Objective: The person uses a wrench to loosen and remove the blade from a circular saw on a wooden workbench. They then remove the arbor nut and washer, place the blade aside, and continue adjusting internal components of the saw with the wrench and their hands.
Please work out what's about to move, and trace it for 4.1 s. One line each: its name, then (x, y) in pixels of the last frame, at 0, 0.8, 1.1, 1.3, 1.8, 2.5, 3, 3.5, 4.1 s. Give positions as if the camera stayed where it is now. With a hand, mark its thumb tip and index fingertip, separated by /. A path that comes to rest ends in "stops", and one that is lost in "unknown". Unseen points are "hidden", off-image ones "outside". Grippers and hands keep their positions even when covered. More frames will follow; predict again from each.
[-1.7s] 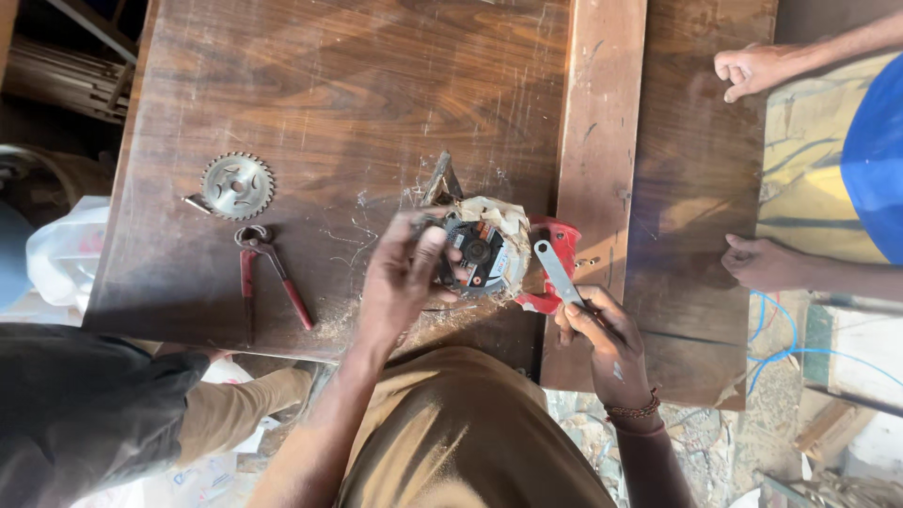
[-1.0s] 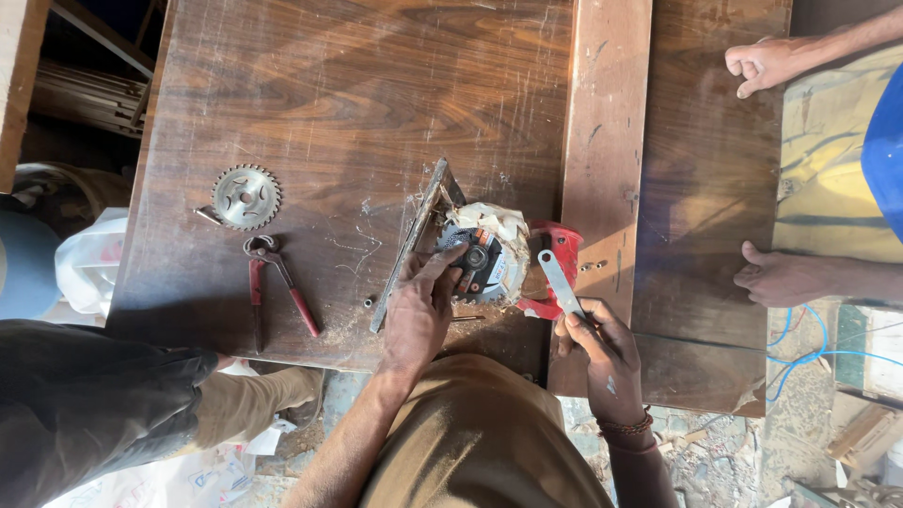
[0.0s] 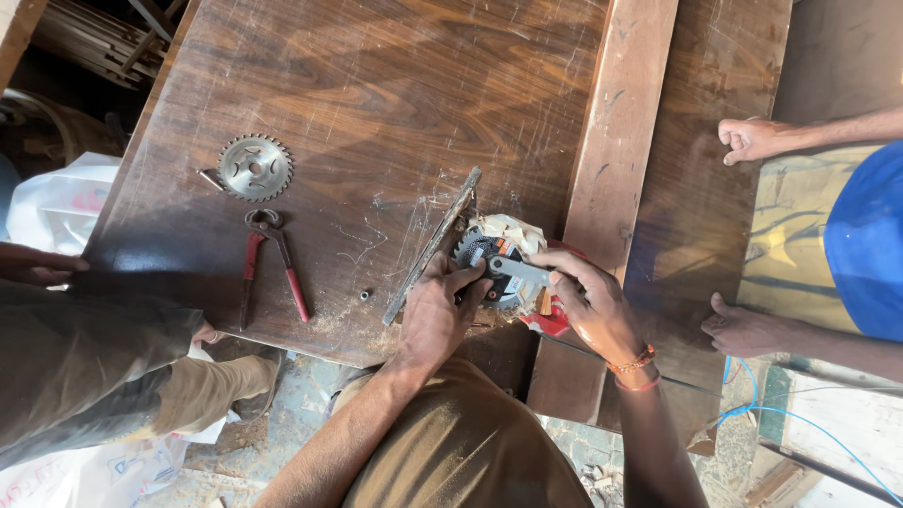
circular saw with red handle: (494, 268) (492, 266) (494, 268) (492, 270) (497, 273) (503, 274) (499, 283) (506, 282) (508, 280)
flat silver wrench: (526, 274) (527, 266) (523, 277) (519, 278) (522, 290) (524, 299) (525, 303) (541, 288) (539, 268)
black spanner: (480, 285) (478, 284) (480, 287) hidden hidden hidden hidden hidden (508, 323)
left hand: (487, 287)/(482, 267) (494, 290)/(482, 268) (495, 286)/(482, 265) (488, 291)/(478, 272) (491, 301)/(467, 297) (490, 298)/(464, 293) (504, 313)/(470, 294) (492, 338)/(487, 306) (487, 339)/(507, 310)
right hand: (557, 276)/(542, 259) (545, 272)/(518, 260) (551, 294)/(509, 254) (536, 302)/(507, 261) (526, 306)/(506, 266) (516, 307)/(511, 275) (530, 317)/(518, 276) (530, 301)/(549, 235) (519, 267)/(557, 263)

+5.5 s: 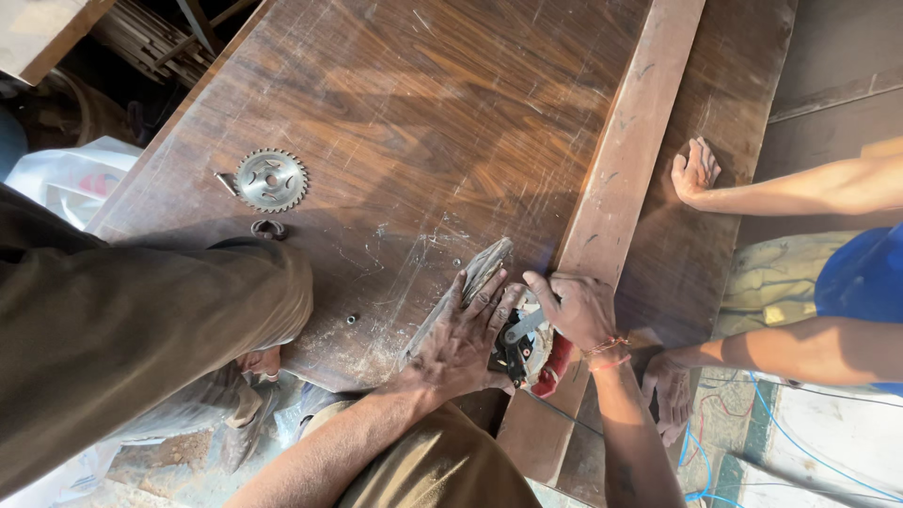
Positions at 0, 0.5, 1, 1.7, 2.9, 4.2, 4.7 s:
flat silver wrench: (533, 320) (534, 319) (531, 326) (536, 328) (539, 322) (549, 356) (543, 353)
left hand: (513, 399)/(510, 293) (511, 391)/(513, 290) (518, 369)/(525, 294) (520, 363)/(542, 310) (521, 359)/(536, 298) (519, 364)/(522, 327) (499, 385)/(532, 327)
right hand: (524, 285)/(546, 309) (535, 277)/(558, 299) (530, 282)/(546, 301) (538, 280)/(561, 305) (553, 274)/(559, 308) (542, 337)/(567, 347) (533, 350)/(550, 344)

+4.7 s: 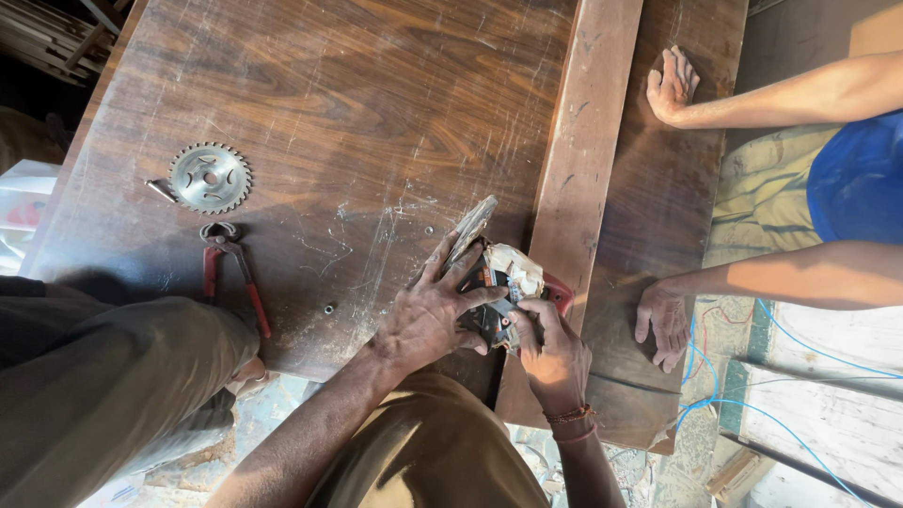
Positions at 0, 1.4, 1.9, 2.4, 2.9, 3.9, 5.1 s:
left hand: (479, 356)/(505, 293) (475, 318)/(497, 298) (479, 317)/(502, 299) (482, 317)/(500, 294) (483, 316)/(498, 293) (486, 322)/(493, 292) (503, 349)/(486, 286)
right hand: (509, 316)/(527, 306) (489, 369)/(494, 334) (486, 366)/(489, 338) (489, 367)/(498, 330) (493, 365)/(498, 325) (491, 351)/(534, 293) (523, 341)/(528, 309)

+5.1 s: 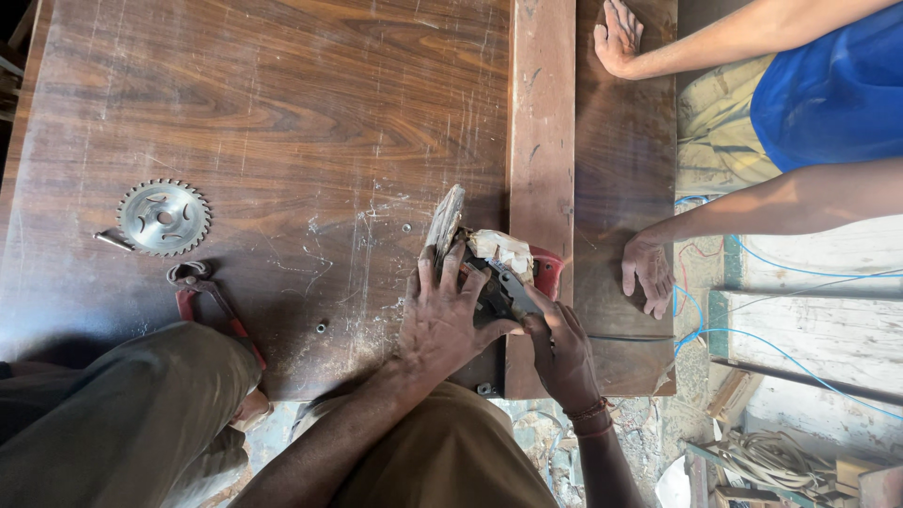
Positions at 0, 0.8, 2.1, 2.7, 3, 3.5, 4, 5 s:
left hand: (513, 329)/(482, 269) (516, 338)/(489, 265) (492, 351)/(486, 266) (494, 348)/(484, 265) (498, 350)/(484, 266) (496, 344)/(483, 264) (481, 343)/(481, 265) (441, 322)/(489, 263)
right hand: (531, 317)/(530, 285) (525, 312)/(525, 284) (529, 305)/(528, 281) (540, 295)/(514, 271) (541, 297)/(514, 275) (511, 301)/(506, 280) (464, 341)/(504, 279) (462, 338)/(507, 279)

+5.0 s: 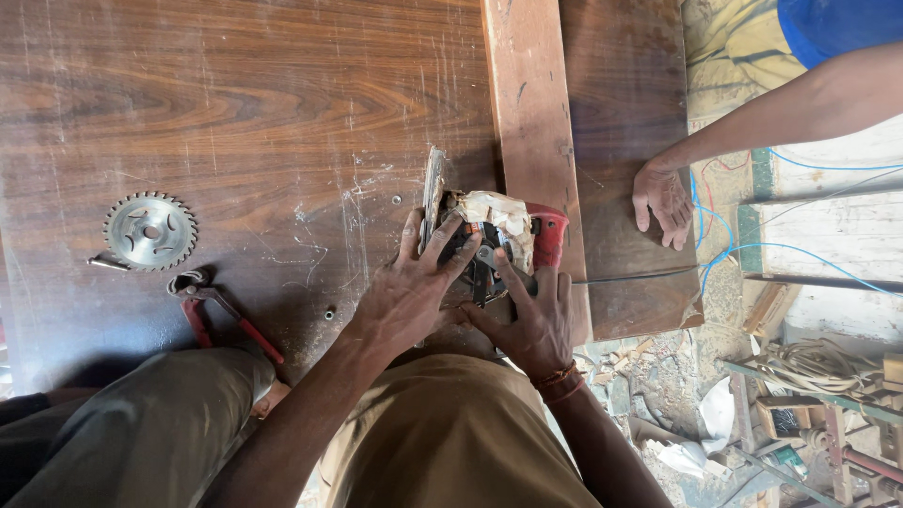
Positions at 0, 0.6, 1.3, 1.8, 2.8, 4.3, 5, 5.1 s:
circular saw with red handle: (485, 243) (487, 243) (489, 238) (489, 242) (480, 255) (489, 246) (498, 253) (505, 251)
flat silver wrench: (506, 274) (509, 271) (508, 262) (521, 270) (523, 270) (529, 270) (503, 280) (500, 279)
left hand: (441, 304)/(479, 236) (458, 318)/(481, 235) (475, 326)/(488, 224) (466, 317)/(525, 252) (473, 302)/(533, 235) (508, 278)/(524, 206) (464, 305)/(531, 204) (471, 298)/(518, 188)
right hand: (463, 318)/(499, 251) (472, 309)/(502, 247) (460, 304)/(540, 260) (469, 305)/(554, 242) (475, 307)/(548, 254) (517, 294)/(566, 269) (519, 310)/(538, 288) (513, 316)/(530, 294)

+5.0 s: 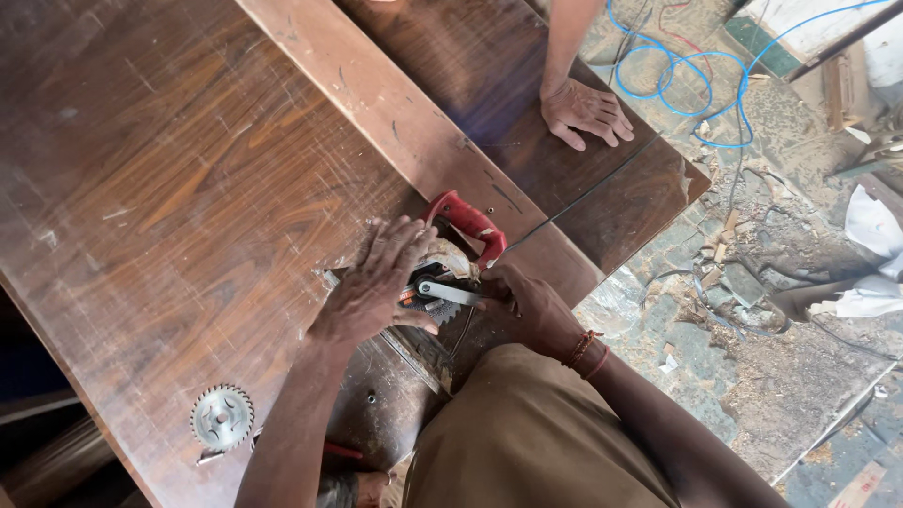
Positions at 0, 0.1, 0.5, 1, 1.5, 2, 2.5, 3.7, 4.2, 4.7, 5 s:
circular saw with red handle: (427, 278) (423, 277) (415, 283) (412, 285) (420, 283) (424, 281) (417, 254) (416, 248) (406, 253) (403, 245) (409, 246)
flat silver wrench: (451, 294) (450, 293) (420, 345) (454, 265) (421, 260) (427, 255) (430, 227) (432, 226) (412, 229) (433, 235) (476, 335)
black spanner: (460, 284) (460, 284) (460, 284) (454, 284) (454, 285) (448, 295) (428, 268) (421, 263) (406, 265) (402, 262) (409, 264)
left hand: (434, 336)/(423, 223) (427, 330)/(394, 224) (413, 355)/(383, 341) (473, 346)/(468, 301) (475, 351)/(470, 311) (473, 356)/(446, 327) (423, 309)/(411, 294) (428, 299)/(395, 292) (413, 299)/(386, 286) (411, 293)/(378, 282) (425, 283)/(389, 258)
right hand: (482, 308)/(488, 276) (482, 315)/(487, 286) (463, 375)/(459, 367) (490, 250)/(476, 250) (420, 224)/(416, 223) (422, 228)/(422, 219) (439, 201)/(439, 189) (436, 222)/(422, 218) (406, 225)/(410, 210) (447, 266)/(429, 238) (501, 331)/(491, 322)

